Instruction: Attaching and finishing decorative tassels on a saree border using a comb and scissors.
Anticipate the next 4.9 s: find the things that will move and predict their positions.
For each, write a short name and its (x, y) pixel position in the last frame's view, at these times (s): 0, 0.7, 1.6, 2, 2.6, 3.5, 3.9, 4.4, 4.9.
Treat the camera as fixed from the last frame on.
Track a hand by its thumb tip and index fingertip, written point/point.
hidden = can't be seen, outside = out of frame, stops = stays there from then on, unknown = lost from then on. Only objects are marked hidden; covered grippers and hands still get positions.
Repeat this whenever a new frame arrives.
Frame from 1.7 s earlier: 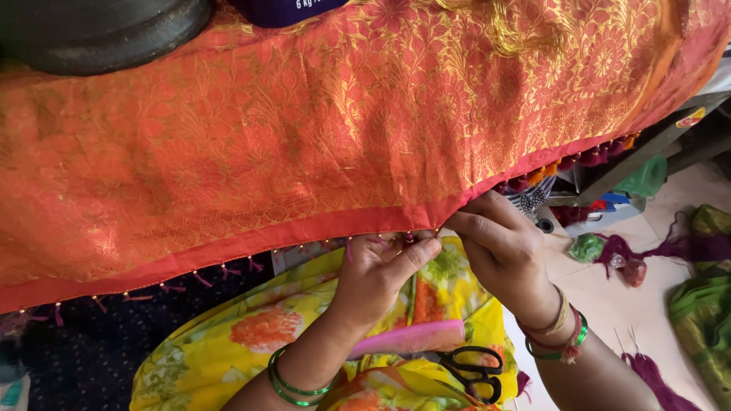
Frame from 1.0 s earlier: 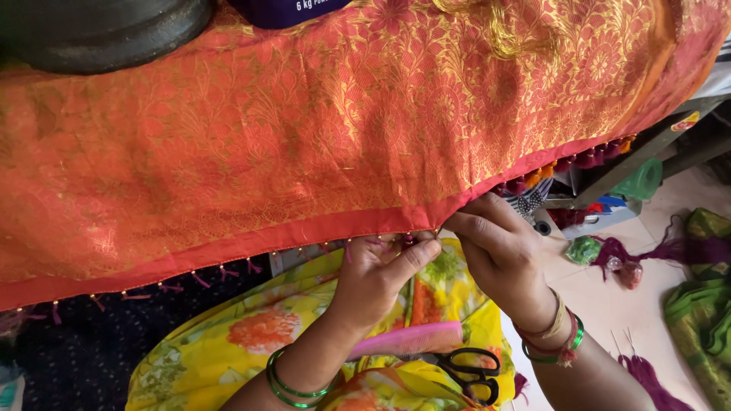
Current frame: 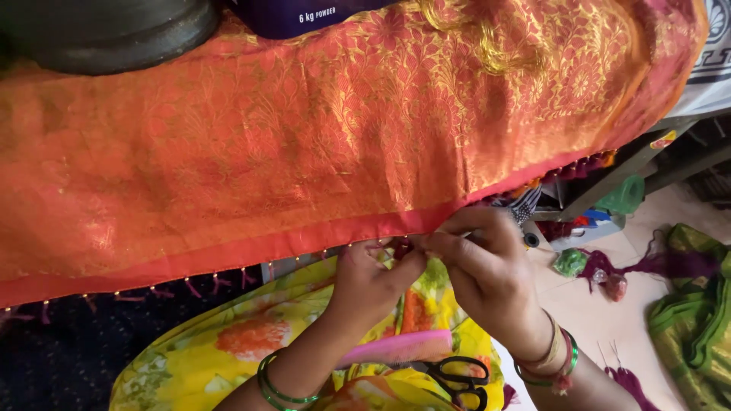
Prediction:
orange silk thread bundle: hidden (410, 267) (406, 288) (406, 304) (416, 258) (483, 195) (518, 182) (493, 261) (404, 259)
long steel needle: hidden hidden hidden hidden hidden (605, 127) (659, 117) (587, 231) (522, 332)
left hand: (422, 252)/(425, 241) (405, 242)/(401, 242) (427, 228)/(444, 223) (430, 226)/(443, 237) (421, 207)/(435, 217) (435, 224)/(453, 238) (423, 226)/(436, 240) (405, 251)/(415, 239) (402, 251)/(414, 257)
right hand: (450, 251)/(434, 239) (460, 230)/(453, 222) (464, 221)/(465, 213) (463, 213)/(472, 217) (460, 217)/(465, 227) (610, 135)/(616, 140) (678, 134)/(673, 139) (678, 243)/(658, 247) (430, 323)/(411, 312)

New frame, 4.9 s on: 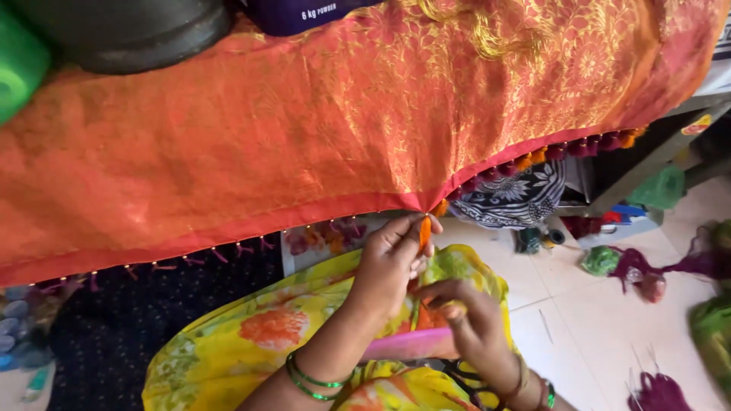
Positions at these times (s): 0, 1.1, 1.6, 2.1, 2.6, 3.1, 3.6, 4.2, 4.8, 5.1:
pink comb: (408, 344) (408, 344) (408, 344) (408, 344) (408, 344) (408, 344) (392, 353) (480, 246) (472, 241) (466, 235)
orange silk thread bundle: (425, 235) (438, 248) (439, 238) (428, 227) (436, 238) (424, 250) (396, 229) (404, 220) (412, 220) (404, 238)
left hand: (423, 228)/(435, 233) (425, 205)/(436, 206) (423, 227)/(427, 212) (425, 222)/(439, 226) (419, 229)/(413, 224) (422, 210)/(434, 210) (419, 194)/(427, 200) (421, 196)/(424, 203) (420, 199)/(420, 202) (417, 200)/(417, 199)
right hand: (450, 296)/(431, 288) (468, 233)/(440, 243) (442, 249)/(432, 266) (457, 228)/(454, 215) (439, 214)/(428, 231) (446, 256)/(444, 251) (419, 352)/(404, 335) (487, 246)/(463, 238) (482, 228)/(454, 225) (478, 228)/(450, 216)

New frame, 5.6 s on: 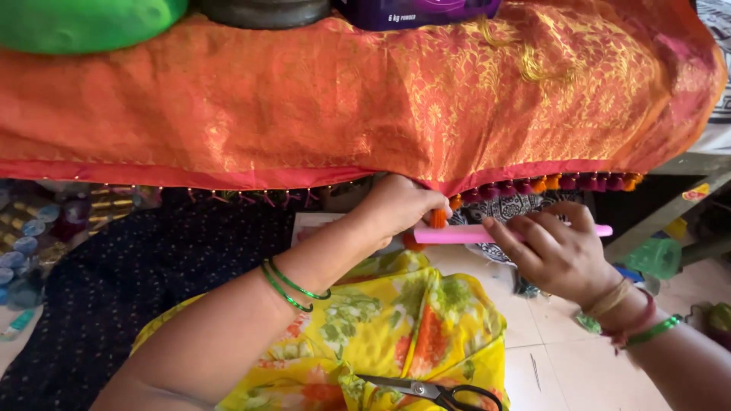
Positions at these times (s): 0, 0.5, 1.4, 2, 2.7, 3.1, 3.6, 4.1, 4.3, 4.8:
pink comb: (503, 234) (568, 265) (383, 365) stops
orange silk thread bundle: (436, 220) (438, 246) (451, 212) (477, 226) (467, 233) (453, 224) (445, 238) (466, 228) (450, 239) (454, 246)
thin gold thread strand: hidden hidden hidden hidden hidden hidden (563, 96) (464, 248) (490, 232) (459, 231)
left hand: (447, 207)/(445, 210) (457, 212)/(460, 210) (453, 217)/(454, 220) (473, 222)/(471, 219) (462, 216)/(464, 213) (458, 210)/(461, 212) (456, 210)/(458, 211) (462, 209)/(472, 218) (445, 200)/(457, 207) (452, 217)/(462, 223)
right hand: (510, 237)/(485, 218) (552, 253)/(547, 245) (457, 328)/(441, 305) (478, 221)/(460, 236) (483, 237)/(481, 238) (614, 139)/(613, 131) (573, 121)/(571, 121) (472, 265)/(474, 257) (603, 277)/(572, 266) (474, 261)/(469, 234)

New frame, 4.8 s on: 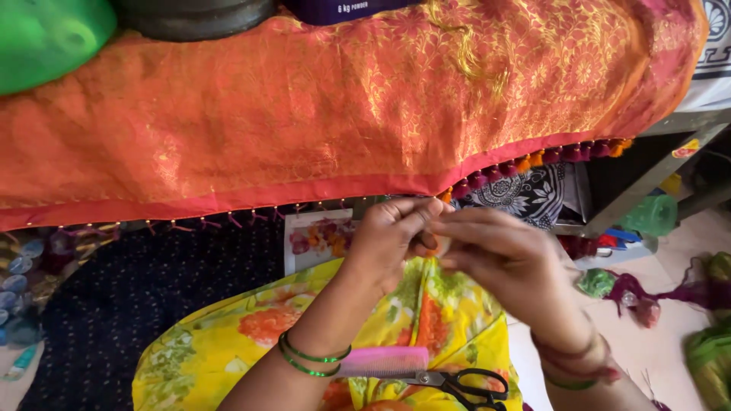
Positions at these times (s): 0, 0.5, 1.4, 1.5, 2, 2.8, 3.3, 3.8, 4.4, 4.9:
orange silk thread bundle: (437, 237) (436, 220) (431, 218) (427, 224) (429, 218) (415, 241) (384, 223) (405, 214) (401, 223) (409, 214)
thin gold thread strand: (439, 224) (451, 226) (453, 228) (453, 225) (457, 227) (435, 201) hidden hidden (439, 243) (432, 239)
left hand: (432, 207)/(443, 212) (432, 202)/(442, 209) (428, 198)/(438, 204) (427, 197)/(438, 203) (425, 198)/(436, 203) (431, 213)/(431, 216) (402, 208)/(401, 192) (421, 213)/(421, 210) (416, 215)/(418, 213) (417, 215)/(410, 207)
right hand: (455, 256)/(447, 228) (459, 258)/(451, 218) (477, 272)/(478, 234) (476, 272)/(476, 237) (480, 266)/(478, 234) (441, 194)/(432, 184) (401, 184)/(392, 177) (442, 200)/(436, 187) (465, 273)/(456, 267) (404, 200)/(388, 177)

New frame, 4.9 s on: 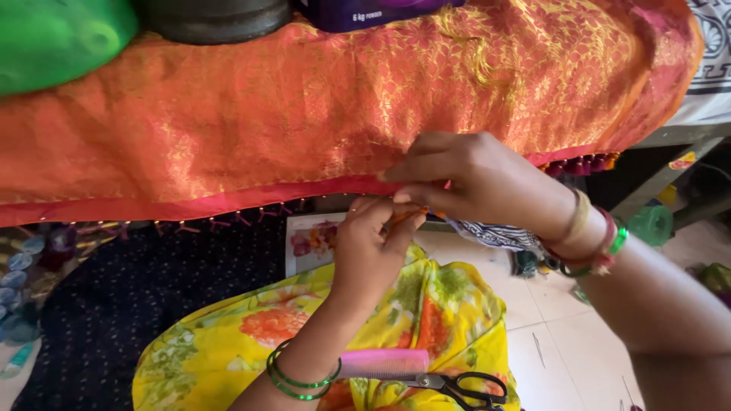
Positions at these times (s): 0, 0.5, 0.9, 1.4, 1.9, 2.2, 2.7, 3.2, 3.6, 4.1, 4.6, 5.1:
orange silk thread bundle: (409, 217) (400, 220) (411, 244) (410, 211) (406, 240) (430, 210) (426, 232) (413, 221) (424, 223) (422, 203) (412, 220) (422, 236)
thin gold thread strand: (430, 241) (423, 236) (441, 212) (436, 207) (432, 202) (435, 207) (422, 201) (420, 198) (424, 198) hidden hidden hidden
left hand: (416, 218)/(410, 210) (415, 217)/(411, 213) (425, 227)/(425, 218) (404, 214)/(404, 209) (422, 215)/(422, 209) (428, 216)/(422, 209) (412, 199)/(407, 210) (401, 195)/(394, 202) (412, 201)/(409, 190) (427, 211)/(421, 210) (429, 213)/(428, 211) (416, 213)/(414, 213)
right hand: (405, 201)/(390, 179) (417, 192)/(423, 176) (460, 227)/(454, 218) (416, 203)/(398, 192) (441, 199)/(445, 194) (443, 210)/(439, 210) (431, 207)/(426, 209) (429, 209)/(427, 209) (429, 209)/(430, 208) (431, 205)/(433, 201) (449, 209)/(443, 200) (431, 214)/(423, 198)

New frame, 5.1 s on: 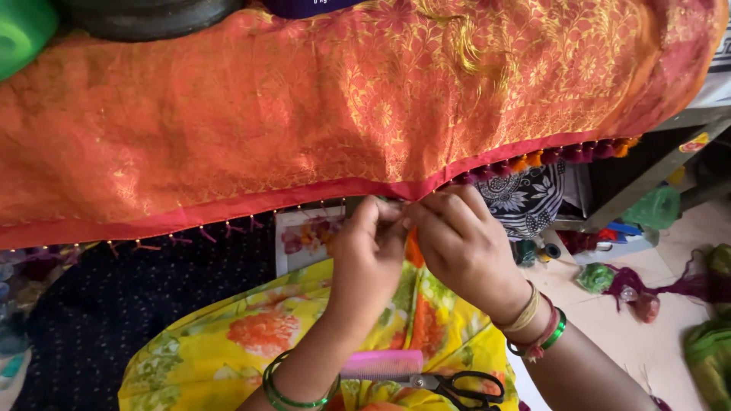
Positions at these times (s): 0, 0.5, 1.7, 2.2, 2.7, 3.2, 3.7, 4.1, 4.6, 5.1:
orange silk thread bundle: (413, 248) (427, 240) (405, 212) (403, 234) (415, 206) (405, 239) (413, 241) (426, 237) (431, 240) (415, 232)
thin gold thread strand: hidden hidden (412, 202) (419, 205) (421, 207) (423, 208) (426, 209) (451, 214) (443, 213) (428, 213)
left hand: (407, 219)/(404, 220) (411, 236)/(413, 231) (399, 205)/(388, 207) (398, 203)/(392, 210) (420, 222)/(415, 216) (395, 216)/(392, 214) (421, 219)/(416, 217) (430, 223)/(424, 222) (410, 210)/(403, 211) (400, 211)/(396, 215)
right hand: (422, 223)/(411, 207) (438, 211)/(435, 206) (439, 215)/(423, 205) (444, 211)/(431, 202) (436, 213)/(430, 206) (421, 221)/(406, 203) (449, 216)/(439, 207) (474, 211)/(477, 191) (470, 217)/(468, 212) (445, 227)/(446, 224)

